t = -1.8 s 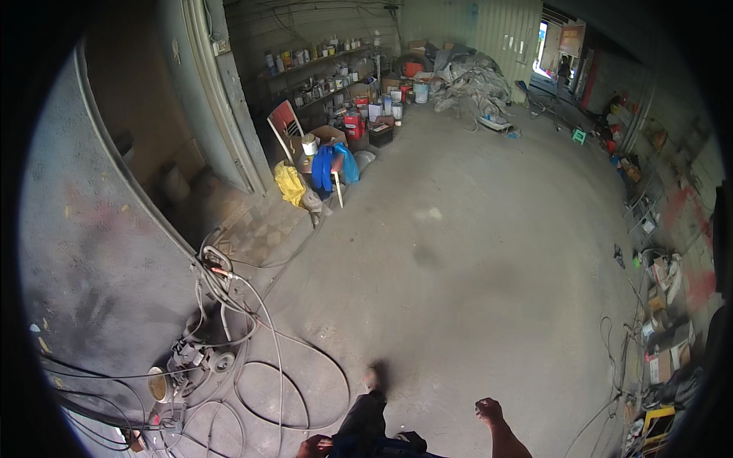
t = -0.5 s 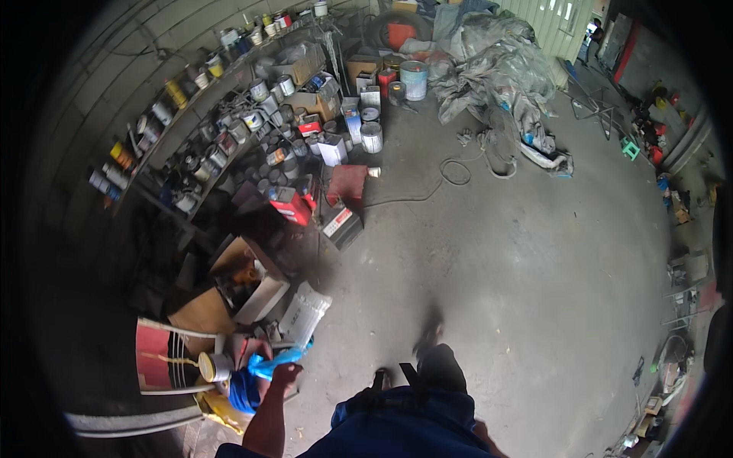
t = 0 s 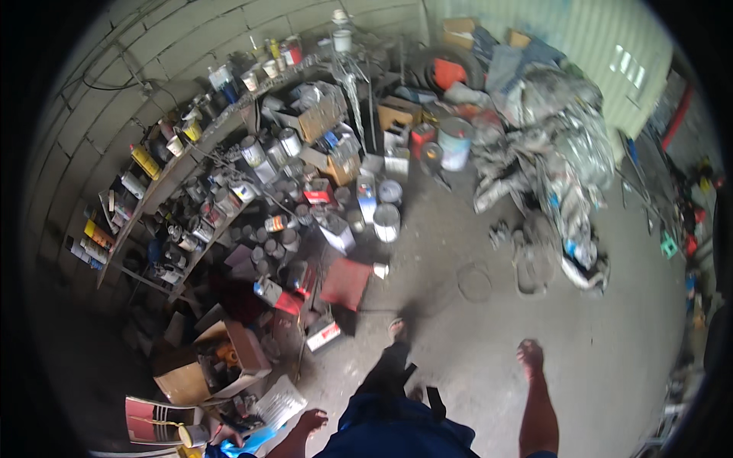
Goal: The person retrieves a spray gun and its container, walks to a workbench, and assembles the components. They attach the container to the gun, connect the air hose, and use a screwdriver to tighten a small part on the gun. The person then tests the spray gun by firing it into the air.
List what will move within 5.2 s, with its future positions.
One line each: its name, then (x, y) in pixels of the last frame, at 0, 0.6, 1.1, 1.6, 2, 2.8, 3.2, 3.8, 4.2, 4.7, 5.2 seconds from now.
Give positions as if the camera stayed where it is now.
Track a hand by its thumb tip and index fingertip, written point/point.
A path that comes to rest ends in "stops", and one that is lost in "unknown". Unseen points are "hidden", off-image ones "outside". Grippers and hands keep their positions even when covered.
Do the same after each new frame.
spray gun with white paint cup: (342, 45) (342, 45) (342, 45) (347, 46) (348, 45) (374, 74) (425, 161) (503, 412) outside hidden hidden
white round cup lid: hidden hidden hidden (337, 30) (336, 30) (393, 131) (516, 189) (528, 424) outside hidden hidden
left hand: (326, 417)/(327, 414) (346, 150)/(345, 148) (321, 61)/(315, 58) (325, 26)/(327, 30) (322, 27)/(327, 28) (403, 116)/(385, 135) (509, 152)/(521, 198) (516, 409)/(521, 448) outside unknown
right hand: (520, 348)/(519, 347) (505, 267)/(509, 272) (433, 112)/(434, 113) (348, 79)/(346, 69) (350, 79)/(348, 71) (390, 107)/(379, 102) (424, 185)/(417, 189) (475, 374)/(470, 397) outside outside unknown

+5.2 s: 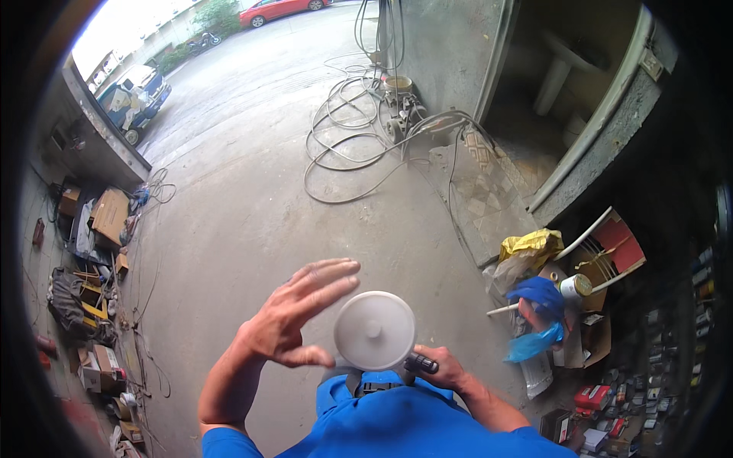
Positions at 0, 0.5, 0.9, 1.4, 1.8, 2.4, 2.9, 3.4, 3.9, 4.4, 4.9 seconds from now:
spray gun with white paint cup: (392, 350) (496, 204) (496, 156) (480, 96) (472, 78) (427, 12) outside (374, 3) (450, 16) (503, 63) (498, 62)
white round cup lid: (374, 330) (521, 195) (539, 163) (515, 91) (497, 69) outside hidden hidden hidden (526, 45) hidden
long grey air hose: (346, 149) (346, 149) (343, 151) (345, 150) (355, 131) (355, 114) (355, 115) (359, 115) (365, 120) (378, 129) (364, 145)
orange air blow gun: hidden (440, 108) (437, 116) (438, 102) (438, 68) (423, 46) (402, 45) (397, 55) (456, 67) (450, 81) (440, 107)
left hand: (348, 359)/(362, 278) (402, 157)/(397, 153) (419, 147)/(411, 143) (426, 134)/(419, 137) (422, 96)/(418, 96) (417, 79)/(410, 67) (398, 63)/(393, 68) (400, 67)/(400, 69) (422, 79)/(418, 79) (440, 118)/(438, 121) (437, 136)/(430, 141)
right hand: (413, 371)/(405, 342) (484, 223)/(485, 220) (482, 159)/(483, 161) (466, 98)/(467, 101) (464, 83)/(466, 88) (426, 30)/(427, 30) (402, 15)/(399, 15) (390, 19)/(391, 23) (447, 31)/(449, 35) (493, 71)/(496, 78) (486, 71)/(489, 76)

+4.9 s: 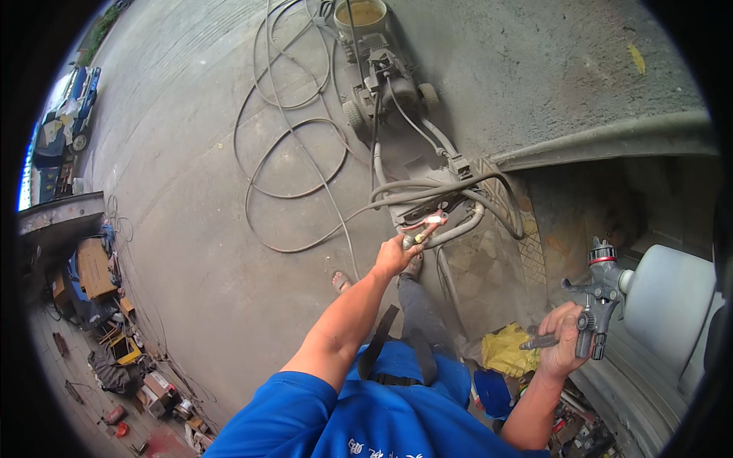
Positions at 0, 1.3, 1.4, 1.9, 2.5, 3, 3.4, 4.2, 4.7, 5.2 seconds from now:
spray gun with white paint cup: (624, 286) (54, 144) (58, 135) (73, 106) (64, 109) (68, 102) (72, 113) (67, 117) (64, 125) (63, 135)
white round cup lid: hidden hidden hidden (67, 94) hidden (65, 92) (69, 118) (63, 117) (60, 125) (58, 136)
long grey air hose: (309, 166) (82, 120) (73, 120) (83, 123) (71, 108) (70, 102) (70, 104) (71, 108) (68, 118) (67, 126)
left hand: (419, 248)/(406, 247) (84, 158)/(87, 163) (83, 146)/(87, 148) (85, 116)/(88, 112) (77, 106)/(78, 105) (67, 109)/(70, 108) (69, 118)/(72, 115) (70, 120)/(73, 118) (70, 119)/(71, 118) (69, 128)/(69, 127)
right hand: (570, 316)/(562, 330) (60, 159)/(62, 159) (63, 147)/(65, 145) (75, 113)/(77, 112) (66, 111)/(67, 111) (69, 104)/(69, 103) (73, 110)/(71, 112) (68, 116)/(68, 117) (65, 125)/(65, 125) (64, 134)/(64, 134)

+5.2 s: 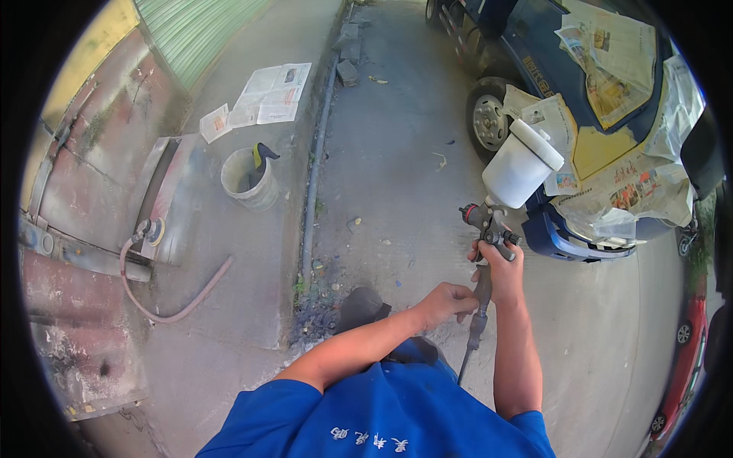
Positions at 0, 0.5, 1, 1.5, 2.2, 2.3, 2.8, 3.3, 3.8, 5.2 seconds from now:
spray gun with white paint cup: (497, 206) (481, 85) (471, 55) (478, 58) (476, 59) (474, 61) (491, 123) (406, 263) (321, 337) (260, 324)
white round cup lid: (537, 144) (497, 55) (487, 33) (500, 37) (504, 40) (507, 42) (536, 129) (400, 312) (310, 365) (224, 360)
long grey air hose: (464, 366) (466, 174) (465, 106) (441, 78) (426, 68) (426, 66) (483, 125) (460, 303) (392, 323) (406, 359)
left hand: (476, 304)/(475, 310) (390, 162)/(389, 155) (408, 80)/(412, 72) (420, 59)/(429, 56) (378, 81)/(383, 82) (383, 79)/(389, 80) (422, 94)/(432, 98) (437, 151)/(443, 161) (436, 120)/(434, 121) (454, 209)/(453, 211)
right hand: (482, 244)/(487, 221) (475, 99)/(473, 99) (470, 65)/(466, 65) (473, 66)/(464, 66) (465, 63)/(459, 67) (461, 63)/(459, 67) (469, 117)/(485, 121) (405, 234)/(405, 256) (328, 319)/(326, 320) (273, 298)/(287, 315)

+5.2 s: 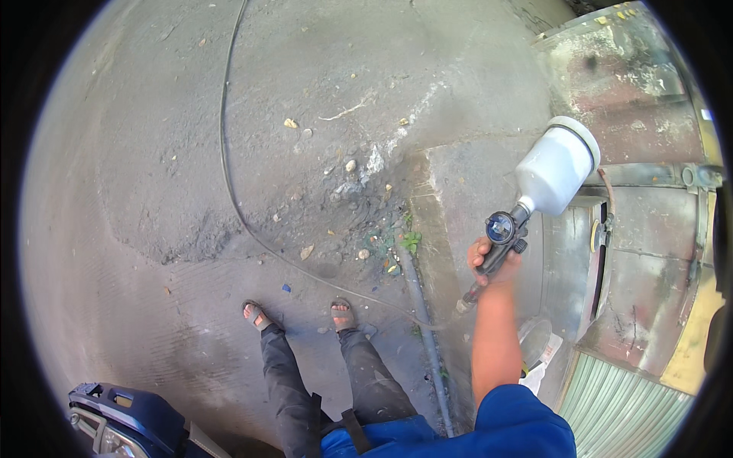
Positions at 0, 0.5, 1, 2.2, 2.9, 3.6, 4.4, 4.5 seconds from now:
spray gun with white paint cup: (525, 208) (615, 182) outside hidden outside outside outside outside
white round cup lid: (577, 140) (683, 138) hidden hidden outside outside outside (600, 2)
long grey air hose: (240, 218) (183, 55) hidden hidden hidden hidden outside outside
left hand: (275, 423)/(274, 417) (154, 347)/(154, 332) outside unknown
right hand: (514, 257)/(484, 236) (587, 241)/(554, 201) outside unknown

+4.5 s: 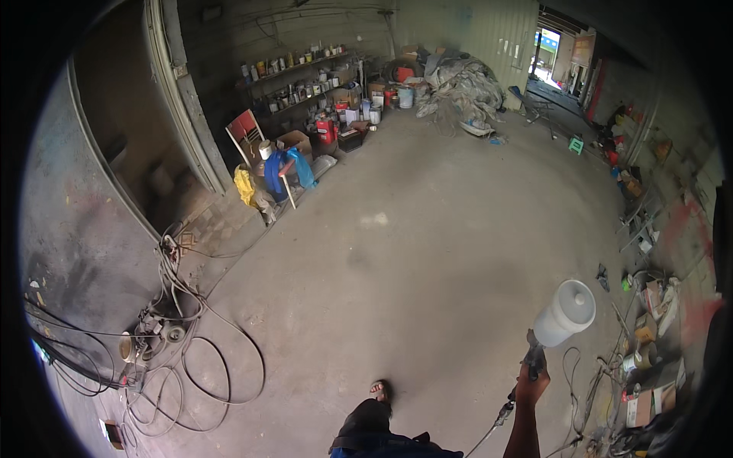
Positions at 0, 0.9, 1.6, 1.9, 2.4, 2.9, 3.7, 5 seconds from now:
spray gun with white paint cup: (543, 340) (472, 101) (428, 56) (410, 46) (381, 65) (379, 76) (379, 73) (373, 89)
white round cup lid: (576, 303) (481, 85) (429, 44) (409, 35) (375, 64) (380, 76) (381, 72) (365, 85)
long grey air hose: (481, 441) (460, 132) (430, 80) (420, 77) (405, 65) (374, 75) (375, 69) (389, 87)
small blue-handled tool: hidden hidden hidden hidden hidden hidden (357, 48) (379, 86)
left hand: outside (357, 198)/(356, 200) (369, 127)/(370, 129) (390, 73)/(387, 74) (386, 62)/(384, 64) (381, 74)/(380, 75) (383, 72)/(380, 73) (378, 89)/(376, 90)
right hand: (527, 366)/(533, 355) (469, 107)/(471, 105) (428, 62)/(428, 61) (408, 51)/(411, 53) (387, 66)/(384, 64) (358, 52)/(356, 52) (359, 50)/(358, 51) (380, 84)/(381, 85)

